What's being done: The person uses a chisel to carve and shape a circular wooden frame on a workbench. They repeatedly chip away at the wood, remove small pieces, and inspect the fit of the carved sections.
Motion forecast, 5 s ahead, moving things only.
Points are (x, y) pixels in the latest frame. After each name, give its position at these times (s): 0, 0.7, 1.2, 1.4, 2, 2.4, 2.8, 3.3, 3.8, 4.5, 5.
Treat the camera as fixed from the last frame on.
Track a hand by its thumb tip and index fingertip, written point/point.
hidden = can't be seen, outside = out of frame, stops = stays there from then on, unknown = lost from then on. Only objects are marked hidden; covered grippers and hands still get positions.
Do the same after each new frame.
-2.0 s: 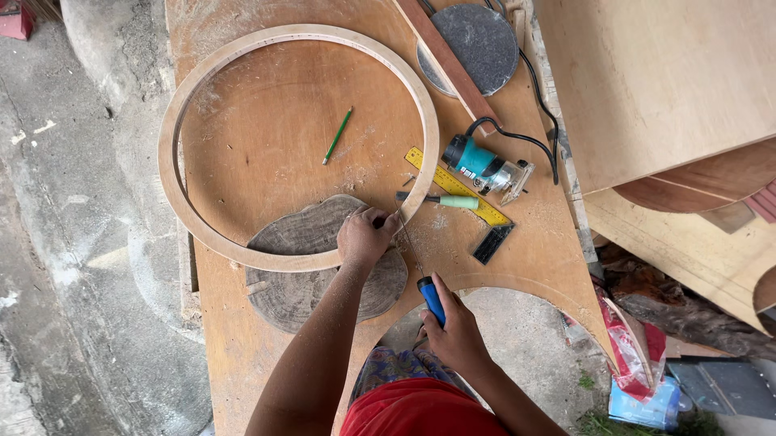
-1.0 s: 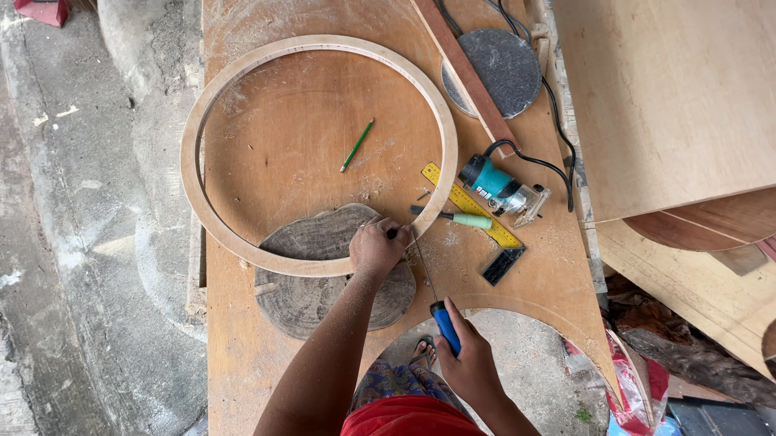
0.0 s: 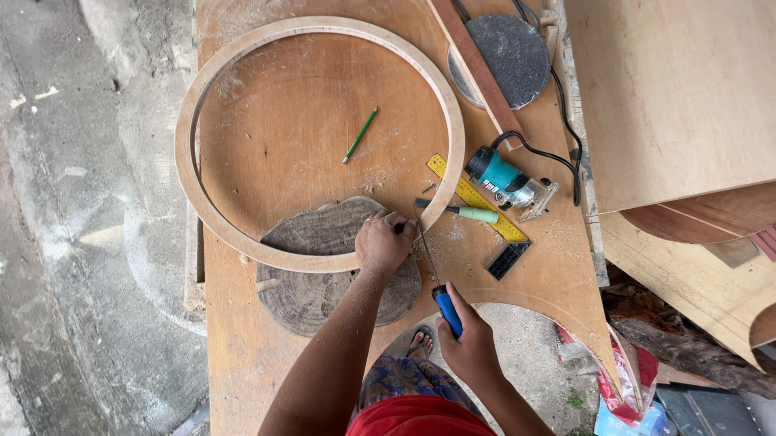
circular wooden frame: (320, 144) (322, 154) (327, 152) (326, 148) (326, 152) (326, 152) (326, 151) (327, 151) (329, 151) (302, 157) (306, 155)
blue-handled hand saw: (436, 283) (435, 267) (446, 288) (444, 261) (444, 286) (441, 284) (434, 262) (430, 254) (466, 252) (470, 258) (470, 258)
left hand: (411, 223)/(407, 229) (411, 225)/(407, 227) (410, 225)/(409, 227) (409, 223)/(406, 227) (412, 222)/(408, 227) (411, 223)/(409, 227) (411, 223)/(408, 225) (412, 223)/(408, 226) (265, 248)/(226, 249) (228, 249)/(224, 249) (242, 253)/(220, 239)
right hand: (439, 320)/(449, 281) (443, 303)/(446, 268) (453, 326)/(461, 290) (450, 297)/(457, 264) (451, 323)/(456, 287) (447, 325)/(455, 288) (438, 299)/(445, 264) (434, 287)/(442, 254) (471, 281)/(474, 255) (410, 215)/(419, 204) (413, 215)/(421, 205)

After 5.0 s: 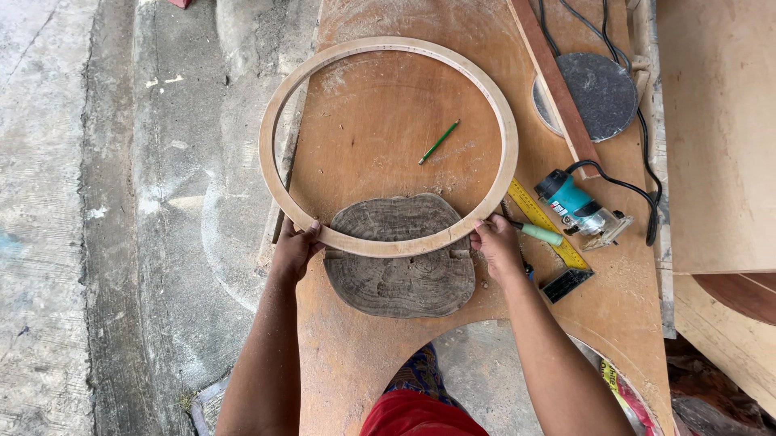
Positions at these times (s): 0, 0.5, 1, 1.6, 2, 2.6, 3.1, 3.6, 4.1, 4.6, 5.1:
circular wooden frame: (389, 147) (391, 148) (390, 148) (390, 147) (389, 148) (390, 146) (389, 146) (389, 147) (388, 146) (398, 142) (400, 133)
blue-handled hand saw: (527, 268) (527, 268) (527, 268) (527, 268) (527, 268) (527, 268) (527, 268) (527, 268) (522, 262) (545, 281) (494, 260)
left hand: (317, 221)/(300, 207) (318, 220)/(304, 209) (319, 220)/(305, 210) (319, 218)/(305, 209) (318, 218)/(303, 208) (319, 220)/(303, 208) (319, 219)/(306, 209) (323, 220)/(306, 212) (431, 256)/(423, 234) (461, 248)/(458, 226) (467, 233)/(462, 214)
right hand: (476, 219)/(484, 213) (476, 221)/(484, 216) (478, 221)/(485, 214) (476, 221)/(484, 215) (474, 221)/(482, 215) (475, 221)/(483, 215) (475, 222)/(482, 216) (475, 223)/(482, 217) (518, 275)/(527, 257) (537, 294)/(549, 272) (495, 288)/(497, 255)

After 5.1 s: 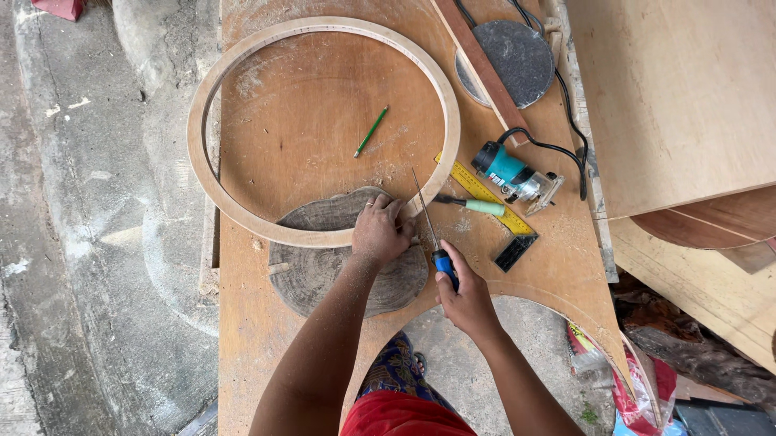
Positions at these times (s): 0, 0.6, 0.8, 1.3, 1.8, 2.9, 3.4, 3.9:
left hand: (411, 224)/(403, 205) (407, 199)/(402, 206) stops
right hand: (443, 277)/(441, 242) (439, 292)/(442, 257) (439, 293)/(442, 258) (432, 267)/(432, 235) (436, 277)/(437, 247) (445, 292)/(443, 265) stops

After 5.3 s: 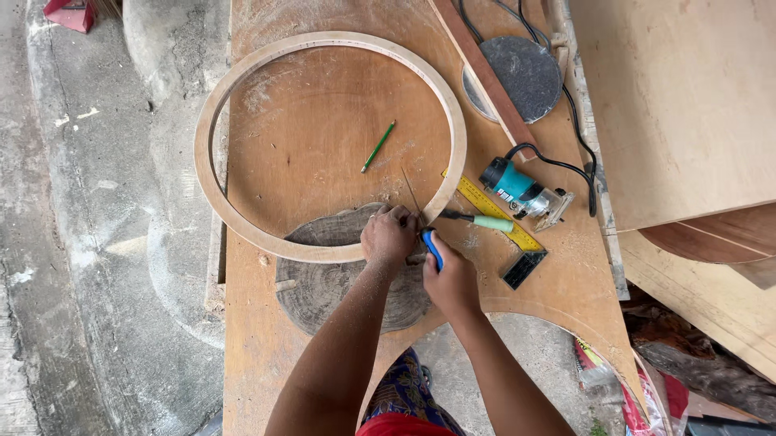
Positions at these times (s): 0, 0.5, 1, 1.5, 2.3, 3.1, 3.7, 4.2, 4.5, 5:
circular wooden frame: (330, 147) (331, 144) (330, 144) (331, 144) (330, 143) (324, 131) stops
blue-handled hand saw: (424, 226) (427, 233) (432, 244) (438, 262) (422, 226) (417, 231) (421, 232) (424, 250) (414, 218) (418, 232)
left hand: (412, 215)/(409, 220) (414, 213)/(408, 222) (414, 214)/(408, 223) (415, 215)/(408, 222) (410, 216)/(405, 220) (405, 235)/(402, 215) stops
right hand: (429, 257)/(433, 233) (434, 265)/(436, 239) (437, 279)/(438, 250) (447, 300)/(445, 270) (427, 258)/(429, 233) (422, 263)/(425, 235) (425, 267)/(428, 237) (429, 289)/(433, 257) (416, 249)/(421, 221) (423, 265)/(426, 235)

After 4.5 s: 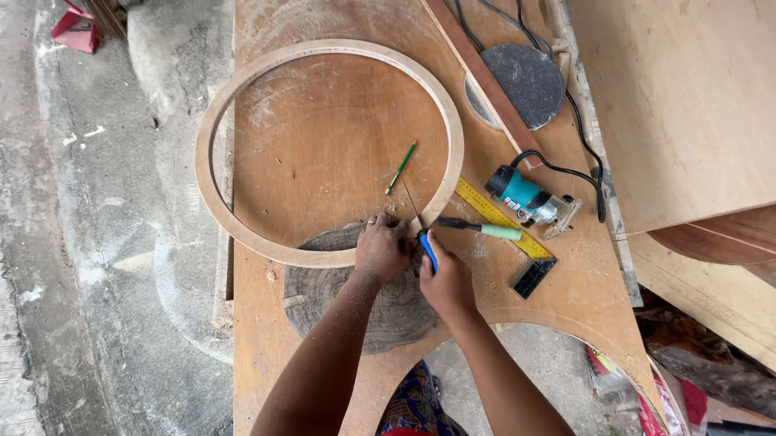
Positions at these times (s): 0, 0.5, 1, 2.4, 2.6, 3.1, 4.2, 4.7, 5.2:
circular wooden frame: (330, 153) (326, 149) (328, 151) (325, 151) (326, 150) (324, 151) (323, 151) (297, 149) (294, 150)
blue-handled hand saw: (422, 229) (427, 244) (438, 265) (424, 232) (438, 265) (438, 263) (435, 253) (413, 249) (414, 262)
left hand: (411, 244)/(408, 226) (411, 243)/(408, 223) (412, 244)/(410, 224) (413, 242)/(409, 222) (413, 245)/(409, 224) (411, 242)/(408, 227) (414, 242)/(409, 222) (391, 231)/(384, 214) (388, 231)/(380, 218)
right hand: (426, 260)/(429, 231) (433, 276)/(435, 246) (446, 301)/(446, 268) (428, 263)/(431, 235) (441, 295)/(442, 263) (443, 297)/(447, 265) (440, 287)/(442, 256) (417, 284)/(417, 252) (421, 300)/(425, 266)

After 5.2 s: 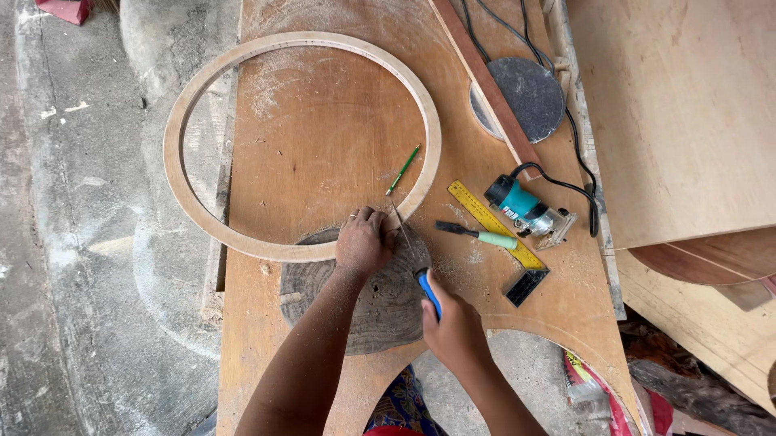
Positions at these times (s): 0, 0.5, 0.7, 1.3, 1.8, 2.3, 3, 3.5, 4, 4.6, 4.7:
blue-handled hand saw: (418, 266) (414, 248) (412, 242) (407, 232) (403, 221) (414, 250) (408, 235) (422, 263) (417, 262) (411, 238) (423, 273)
right hand: (424, 304)/(429, 272) (416, 281)/(418, 251) (415, 274)/(417, 244) (411, 266)/(412, 236) (405, 251)/(407, 222) (415, 285)/(421, 250) (411, 266)/(416, 236) (423, 300)/(429, 264) (418, 293)/(425, 261) (413, 269)/(419, 237) (425, 307)/(433, 271)

